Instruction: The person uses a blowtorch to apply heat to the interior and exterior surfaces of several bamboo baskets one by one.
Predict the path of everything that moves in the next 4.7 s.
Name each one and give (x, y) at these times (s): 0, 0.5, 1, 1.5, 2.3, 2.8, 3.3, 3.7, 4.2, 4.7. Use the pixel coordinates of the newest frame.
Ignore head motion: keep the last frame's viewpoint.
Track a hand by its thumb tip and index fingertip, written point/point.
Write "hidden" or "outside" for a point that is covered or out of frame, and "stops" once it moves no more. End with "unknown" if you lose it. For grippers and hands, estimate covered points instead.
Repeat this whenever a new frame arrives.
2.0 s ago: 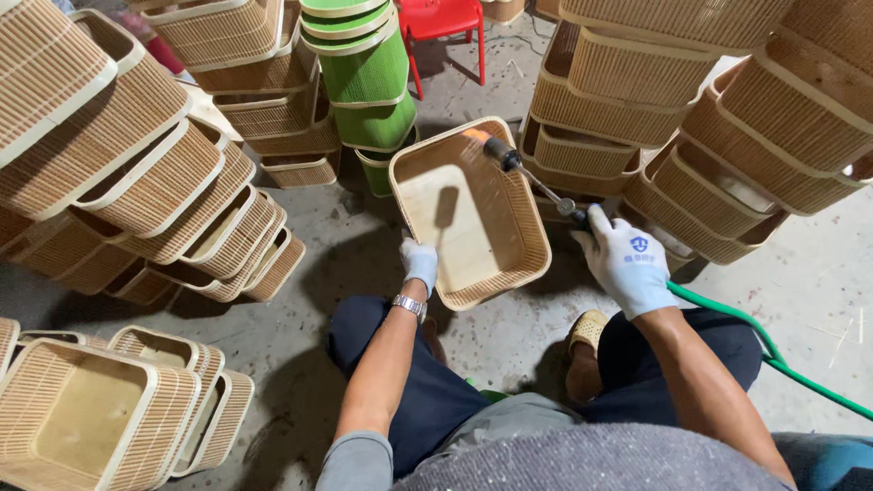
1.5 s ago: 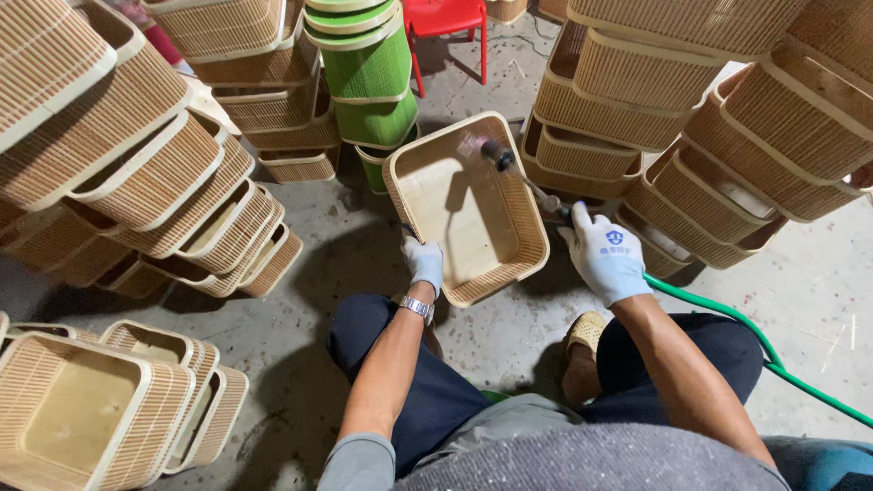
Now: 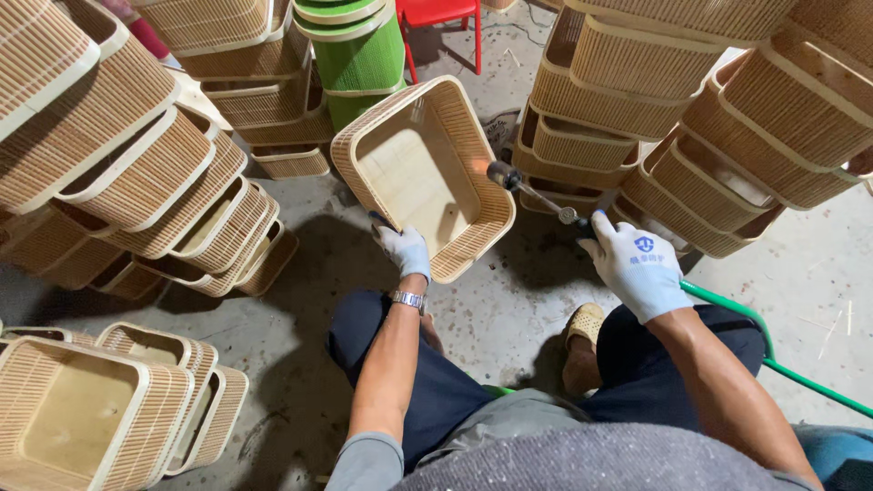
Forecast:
gas blowtorch with green hose: (546, 202) (557, 210) (572, 225) (548, 245) (524, 208) (497, 237) (557, 235) (573, 228) (615, 211) (620, 214)
rectangular bamboo basket: (424, 179) (419, 173) (401, 152) (388, 144) (373, 133) (392, 129) (365, 147) (356, 152) (379, 125) (388, 113)
left hand: (402, 227)/(370, 213) (396, 225)/(371, 212) (385, 212)/(367, 203) (378, 214)/(366, 205) (376, 209)/(357, 205) (388, 208)/(363, 204) (365, 211)/(361, 207) (368, 205)/(370, 195) (359, 192)/(360, 187) (343, 164)/(335, 166)
right hand: (581, 244)/(598, 220) (593, 251)/(608, 224) (609, 265)/(620, 236) (591, 281)/(596, 254) (564, 249)/(579, 219) (540, 266)/(546, 242) (601, 282)/(606, 254) (627, 280)/(625, 249) (662, 271)/(665, 245) (667, 273)/(673, 245)

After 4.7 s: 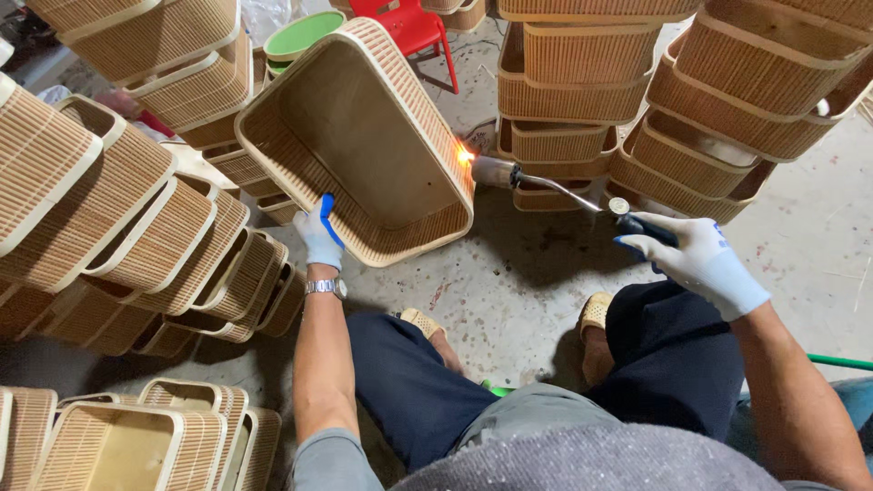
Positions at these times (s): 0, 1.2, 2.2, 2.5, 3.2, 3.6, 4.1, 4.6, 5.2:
gas blowtorch with green hose: (573, 196) (617, 176) (605, 193) (581, 216) (553, 219) (555, 187) (595, 168) (613, 159) (606, 177)
rectangular bamboo basket: (357, 143) (407, 166) (399, 190) (401, 191) (456, 224) (443, 225) (450, 220) (455, 222) (425, 213)
left hand: (323, 197)/(318, 199) (333, 167)/(328, 153) (374, 134)/(376, 100) (391, 153)/(373, 106) (408, 180)/(425, 177) (421, 193)/(431, 206) (405, 210)/(408, 221) (394, 203)/(394, 227) (354, 197)/(369, 213)
right hand: (624, 245)/(629, 217) (674, 231)/(671, 215) (659, 243)/(659, 216) (639, 263)/(637, 233) (602, 256)/(601, 231) (607, 230)/(605, 201) (665, 198)/(657, 172) (679, 201)/(669, 171) (665, 223)/(665, 194)

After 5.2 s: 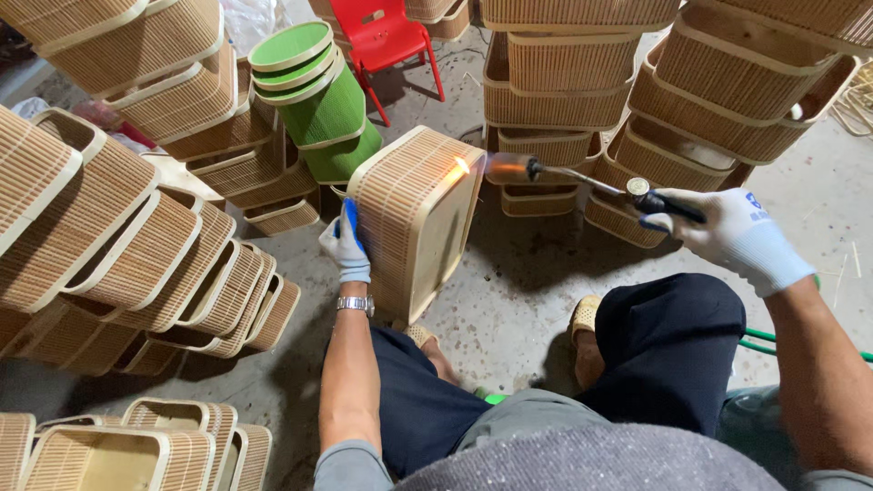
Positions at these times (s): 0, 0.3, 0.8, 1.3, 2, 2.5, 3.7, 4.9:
gas blowtorch with green hose: (595, 183) (576, 190) (591, 178) (595, 184) (603, 193) (572, 220) (538, 235) (540, 169)
rectangular bamboo basket: (416, 221) (408, 220) (407, 230) (400, 213) (366, 182) (363, 184) (363, 200) (409, 208)
left hand: (345, 206)/(360, 221) (331, 216)/(341, 216) (309, 230)/(327, 210) (307, 230)/(339, 201) (296, 231)/(318, 201) (293, 243)/(310, 214) (284, 229)/(304, 201) (360, 205)/(369, 223)
right hand: (652, 227)/(651, 198) (640, 230)/(637, 199) (647, 221)/(649, 188) (657, 227)/(655, 196) (668, 240)/(666, 211) (627, 254)/(624, 226) (588, 277)/(586, 245) (615, 193)/(603, 163)

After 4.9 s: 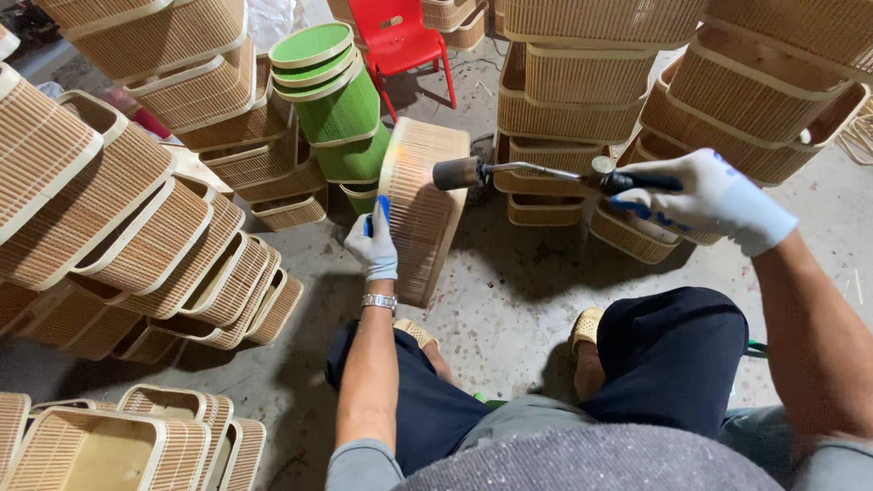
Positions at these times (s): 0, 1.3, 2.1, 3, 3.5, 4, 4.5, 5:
gas blowtorch with green hose: (557, 173) (623, 140) (628, 193) (554, 227) (505, 196) (534, 181) (552, 189) (585, 183)
rectangular bamboo basket: (421, 207) (418, 215) (384, 178) (389, 198) (423, 229) (453, 254) (458, 253) (509, 256)
left hand: (373, 201)/(381, 220) (318, 216)/(355, 197) (310, 230)/(331, 198) (318, 209)/(338, 193) (382, 216)/(386, 208) (480, 253)/(463, 246) (489, 286)/(485, 278) (520, 294)/(526, 294)
right hand: (631, 201)/(620, 170) (701, 176)/(689, 153) (704, 230)/(697, 209) (621, 264)/(608, 233) (561, 229)/(556, 199) (578, 219)/(585, 191) (594, 224)/(601, 201) (623, 224)/(633, 201)

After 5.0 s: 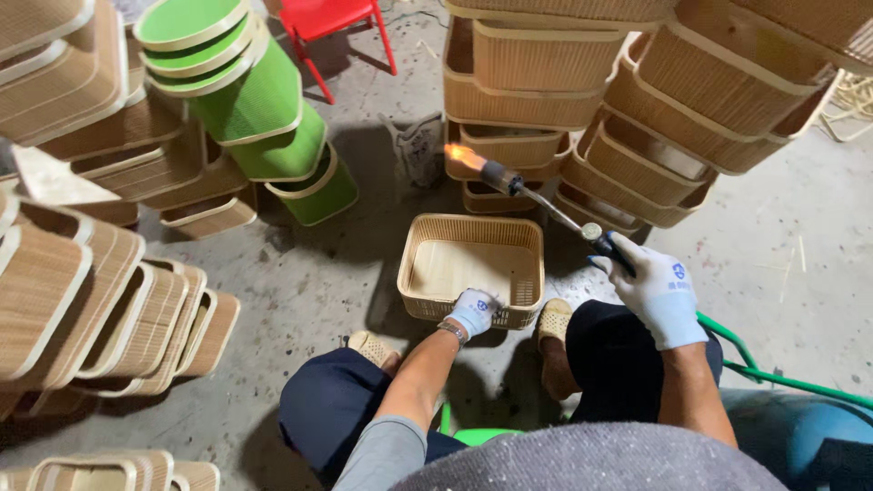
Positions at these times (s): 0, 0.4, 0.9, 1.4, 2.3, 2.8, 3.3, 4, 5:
gas blowtorch with green hose: (557, 211) (553, 219) (559, 221) (579, 238) (578, 241) (578, 243) (602, 222) (655, 225) (638, 250)
rectangular bamboo basket: (472, 269) (497, 270) (483, 301) (387, 210) hidden hidden hidden hidden hidden
left hand: (486, 312)/(492, 311) (500, 311)/(507, 291) (472, 341)/(465, 334) (386, 266)/(375, 253) unknown
right hand: (601, 262)/(612, 234) (601, 265)/(606, 237) (607, 264)/(612, 238) (618, 273)/(626, 259) (620, 282)/(627, 260) (619, 282)/(623, 260) (644, 270)/(651, 256) (685, 299)/(714, 278) (679, 326)/(695, 298)

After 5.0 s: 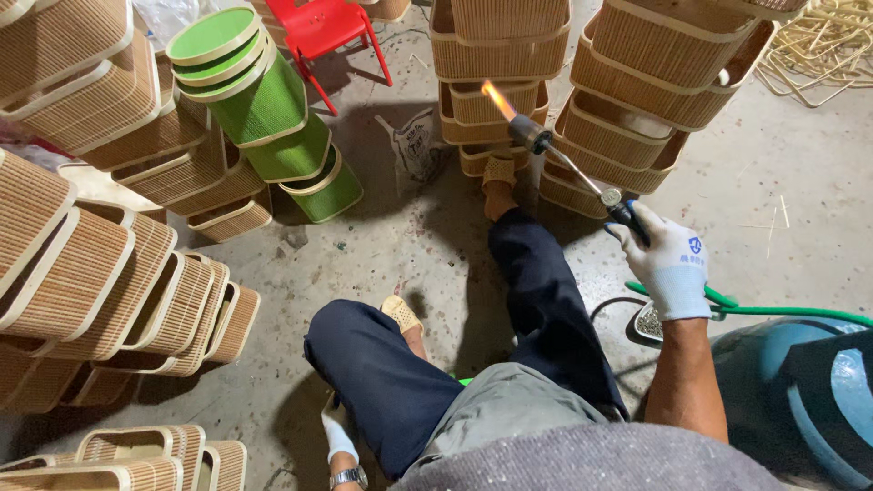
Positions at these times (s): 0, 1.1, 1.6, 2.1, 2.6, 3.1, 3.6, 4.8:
gas blowtorch with green hose: (580, 173) hidden hidden hidden (513, 167) (500, 221) (496, 187) (508, 115)
rectangular bamboo basket: (89, 477) (89, 477) outside (127, 485) (171, 246) (303, 152) (325, 158) (384, 185)
left hand: (336, 390)/(354, 380) (318, 434)/(316, 442) outside (205, 486)/outside (255, 369)/(239, 370) (349, 258)/(348, 256) (360, 266)/(359, 265) (386, 292)/(385, 291)

